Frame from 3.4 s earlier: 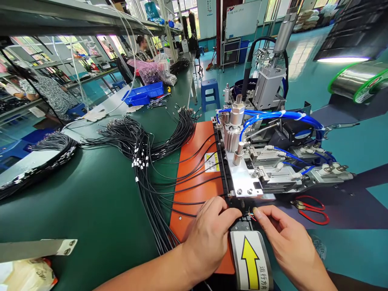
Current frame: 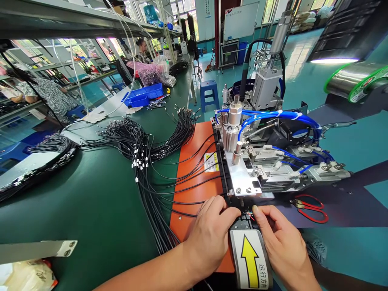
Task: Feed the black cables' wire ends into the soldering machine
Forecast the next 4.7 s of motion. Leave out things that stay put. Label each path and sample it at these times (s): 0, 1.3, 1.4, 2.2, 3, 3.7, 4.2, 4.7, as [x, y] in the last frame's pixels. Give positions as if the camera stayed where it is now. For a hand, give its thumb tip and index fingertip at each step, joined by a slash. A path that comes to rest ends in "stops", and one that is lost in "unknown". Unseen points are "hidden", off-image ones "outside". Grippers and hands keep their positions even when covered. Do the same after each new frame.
right hand: [254, 209]/[253, 217] [254, 209]/[253, 218] [254, 209]/[253, 218] [253, 218]/[250, 220] [260, 215]/[256, 213] [257, 211]/[255, 216] [255, 210]/[254, 216] [251, 210]/[249, 214]

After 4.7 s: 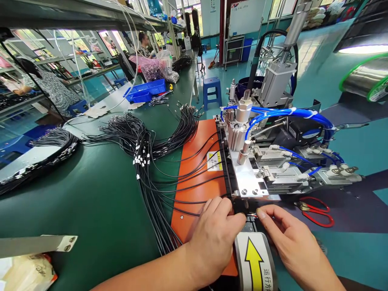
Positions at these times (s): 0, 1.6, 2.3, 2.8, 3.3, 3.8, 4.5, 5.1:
black cable with colored wire ends: [187, 213] [193, 203] stops
black cable with colored wire ends: hidden [197, 217] [194, 222] stops
left hand: [235, 222]/[241, 223] [263, 253]/[270, 247] [250, 234]/[255, 241] [250, 233]/[254, 242] [248, 232]/[252, 242] [253, 237]/[252, 246] [254, 236]/[252, 244] [250, 234]/[253, 243]
right hand: [256, 212]/[253, 215] [276, 245]/[270, 228] [279, 243]/[273, 222] [276, 235]/[268, 220] [274, 244]/[266, 222] [279, 243]/[270, 220] [275, 235]/[270, 228] [279, 218]/[270, 215]

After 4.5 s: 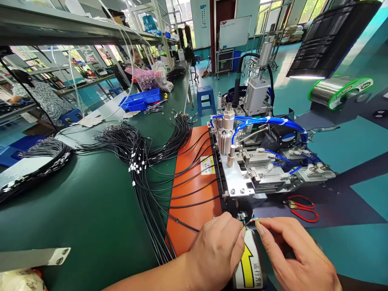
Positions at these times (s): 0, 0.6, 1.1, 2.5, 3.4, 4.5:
left hand: [243, 232]/[242, 240] [240, 230]/[243, 239] [240, 232]/[243, 240] [226, 223]/[238, 219] [228, 224]/[234, 224] [227, 225]/[235, 222]
right hand: [262, 230]/[258, 224] [266, 214]/[259, 213] [258, 216]/[255, 223] [248, 209]/[244, 216] [250, 212]/[247, 217] [251, 216]/[251, 221]

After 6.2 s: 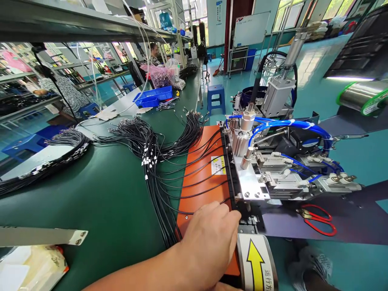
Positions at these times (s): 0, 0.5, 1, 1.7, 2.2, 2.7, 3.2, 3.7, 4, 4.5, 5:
black cable with colored wire ends: [187, 213] [201, 218] stops
black cable with colored wire ends: hidden hidden [267, 247] [259, 228] [259, 230] [257, 232] [258, 232] [258, 232] [256, 233] [255, 228] [255, 228]
left hand: [233, 224]/[238, 226] [227, 229]/[231, 236] [260, 256]/[258, 250] [252, 234]/[255, 234] [252, 235]/[252, 240] [252, 236]/[251, 242] [253, 237]/[252, 245] [253, 237]/[252, 244] [251, 235]/[252, 243] [248, 232]/[251, 236] [248, 234]/[251, 235]

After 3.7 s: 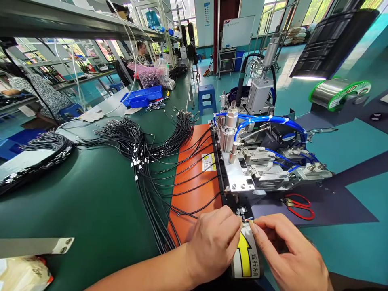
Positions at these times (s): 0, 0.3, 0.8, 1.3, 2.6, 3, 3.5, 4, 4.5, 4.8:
black cable with colored wire ends: [245, 221] [243, 222] [242, 218] [242, 218] [244, 222] [244, 221] [244, 218] [241, 210] stops
left hand: [240, 226]/[240, 233] [238, 224]/[240, 232] [236, 222]/[239, 226] [236, 224]/[239, 225] [237, 225]/[241, 226] [237, 225]/[240, 226] [238, 223]/[241, 225] [230, 219]/[241, 214] stops
right hand: [256, 228]/[255, 231] [249, 231]/[243, 230] [259, 217]/[251, 224] [257, 215]/[247, 219] [257, 213]/[255, 233] [256, 214]/[256, 232] [251, 211]/[246, 221] [249, 205]/[242, 210] stops

